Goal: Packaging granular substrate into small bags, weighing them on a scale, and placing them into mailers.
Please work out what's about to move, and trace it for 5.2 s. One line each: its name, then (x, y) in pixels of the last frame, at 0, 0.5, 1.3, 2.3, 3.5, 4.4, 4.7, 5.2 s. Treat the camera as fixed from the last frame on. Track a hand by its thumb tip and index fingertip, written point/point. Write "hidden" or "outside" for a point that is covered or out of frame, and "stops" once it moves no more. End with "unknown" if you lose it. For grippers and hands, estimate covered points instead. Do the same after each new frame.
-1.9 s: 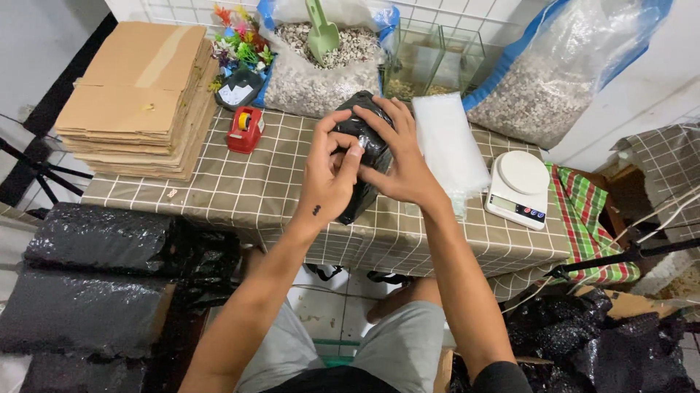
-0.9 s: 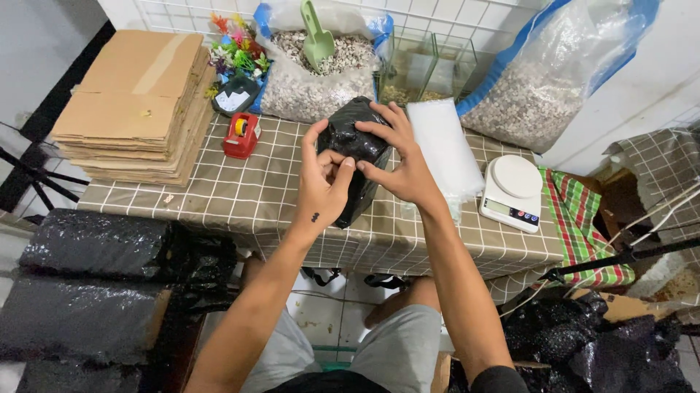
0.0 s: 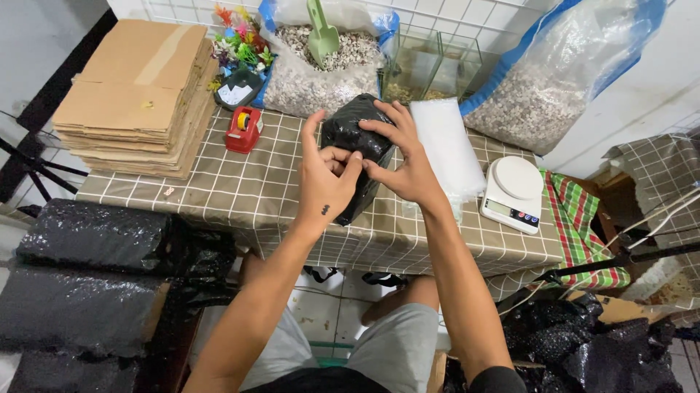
black plastic-wrapped package: (354, 154) (351, 159) (350, 159) (353, 163) (293, 203) outside outside (45, 383)
left hand: (356, 157)/(321, 113) (350, 160)/(304, 103) (355, 159)/(327, 99) (339, 155)/(337, 117) (317, 247)/(257, 209) outside outside outside
right hand: (360, 163)/(361, 126) (358, 168)/(359, 129) (353, 169)/(352, 130) (355, 167)/(359, 133) (333, 219)/(350, 175) (171, 339)/(149, 323) (172, 325)/(122, 293) (171, 303)/(126, 291)

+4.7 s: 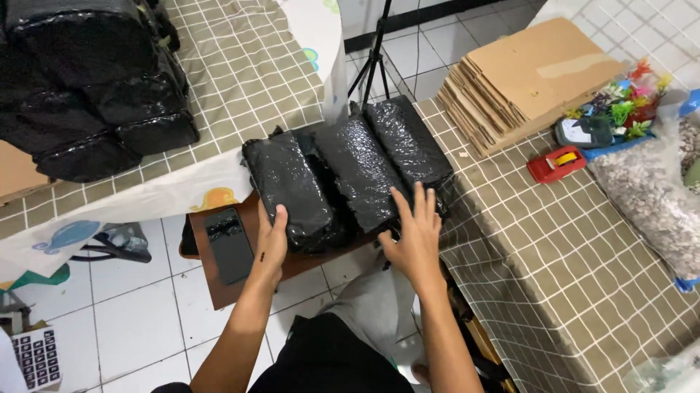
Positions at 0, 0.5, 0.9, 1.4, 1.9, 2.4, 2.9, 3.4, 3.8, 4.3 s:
black plastic-wrapped package: (289, 188) (305, 188) (311, 185) stops
left hand: (281, 199)/(263, 191) (300, 205)/(281, 194) (306, 204)/(277, 178) (306, 204)/(278, 180) (302, 201)/(272, 183) (457, 260)/(461, 234) (586, 333)/(597, 305) (583, 310)/(604, 268) (558, 305)/(589, 266) (574, 296)/(602, 256)
right hand: (387, 237)/(393, 190) (393, 222)/(388, 189) (396, 217)/(389, 183) (394, 212)/(389, 181) (398, 213)/(396, 173) (464, 328)/(472, 293) (623, 349)/(668, 340) (568, 324)/(608, 316) (609, 296)/(677, 291) (576, 297)/(633, 292)

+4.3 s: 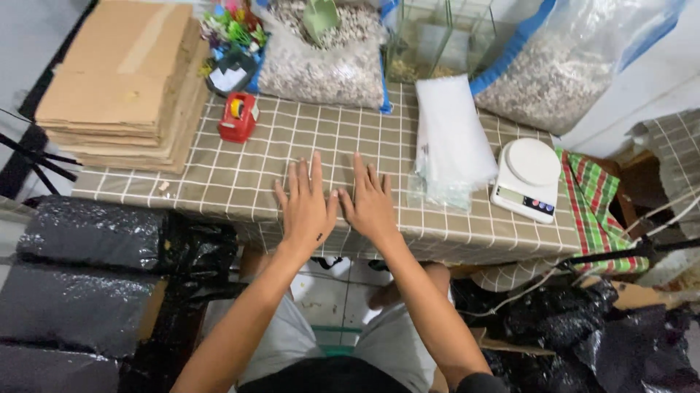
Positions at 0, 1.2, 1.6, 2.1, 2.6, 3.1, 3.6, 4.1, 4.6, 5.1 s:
small clear plastic bag: hidden hidden hidden hidden (486, 96) (357, 142) (372, 178) (386, 159) (393, 166) (380, 174)
left hand: (336, 193)/(316, 153) (407, 153)/(393, 128) (451, 124)/(427, 112) (426, 126)/(406, 97) (407, 102)/(386, 91) (310, 122)/(307, 123) (323, 146)/(285, 111) (395, 188)/(389, 140) (381, 182)/(376, 151) (352, 166)/(361, 141)
right hand: (339, 191)/(355, 153) (475, 115)/(486, 119) (467, 120)/(467, 125) (442, 146)/(441, 139) (495, 79)/(486, 66) (481, 175)/(397, 157) (405, 158)/(414, 176) (390, 144)/(412, 113) (384, 155)/(406, 112) (369, 183)/(380, 134)

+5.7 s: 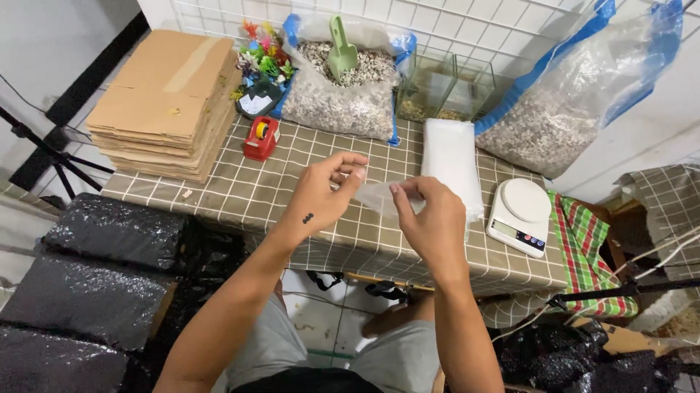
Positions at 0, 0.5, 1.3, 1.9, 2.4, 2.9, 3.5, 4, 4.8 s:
small clear plastic bag: (380, 198) (388, 208) (378, 209) (373, 213) (375, 222) (384, 204) (382, 202) (373, 165) (387, 133)
green plastic scoop: (341, 53) (341, 53) (341, 53) (341, 53) (341, 53) (341, 53) (335, 65) (333, 71) (319, 64)
left hand: (359, 173)/(367, 163) (359, 188)/(367, 182) (340, 177)/(347, 168) (328, 167)/(333, 154) (328, 174)/(334, 162) (319, 84)/(318, 49) (331, 50)/(322, 59) (329, 84)/(321, 70) (306, 75)/(301, 55)
right hand: (391, 188)/(397, 191) (414, 195)/(416, 199) (408, 196)/(409, 196) (400, 200)/(400, 199) (403, 210)/(403, 209) (408, 182)/(405, 182) (430, 173)/(421, 172) (408, 137)/(401, 135) (412, 107)/(406, 108)

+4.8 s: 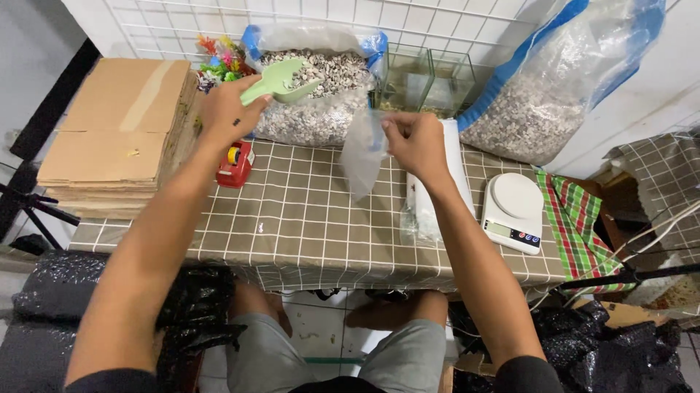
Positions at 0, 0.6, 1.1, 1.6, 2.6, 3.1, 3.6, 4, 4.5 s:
small clear plastic bag: (363, 153) (354, 178) (365, 199) (362, 189) (366, 188) (366, 184) stops
green plastic scoop: (282, 83) (293, 118) (315, 145) (335, 132) (271, 80) (310, 93) (305, 83) (297, 84) (289, 79)
left hand: (270, 97)/(261, 75) (262, 132)/(266, 100) (296, 149)/(297, 116) (313, 130)/(318, 91) (275, 91)/(251, 73) (288, 81)/(295, 85) (307, 98)/(296, 85) (300, 94)/(284, 82) (273, 95)/(261, 76)
right hand: (386, 123)/(380, 124) (363, 121)/(358, 129) (348, 137)/(343, 144) (369, 132)/(369, 158) (385, 141)/(377, 140) (384, 144)/(377, 140) (386, 146)/(377, 140) (387, 142)/(379, 137) (377, 130)/(371, 124)

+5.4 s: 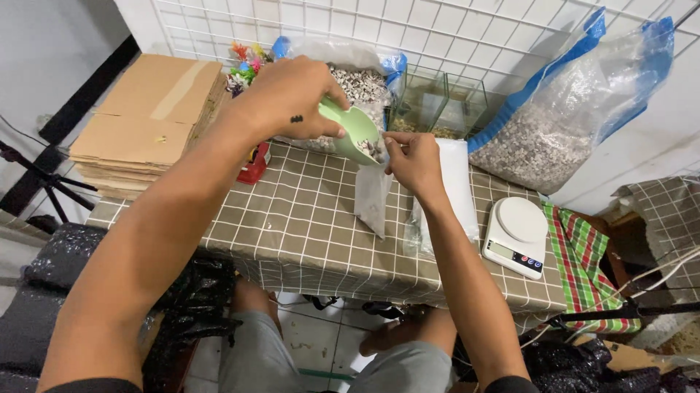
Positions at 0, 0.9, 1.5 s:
green plastic scoop: (352, 131) (350, 123) (323, 61)
left hand: (342, 138)/(344, 110) (335, 127)/(337, 98) (309, 72)/(301, 48)

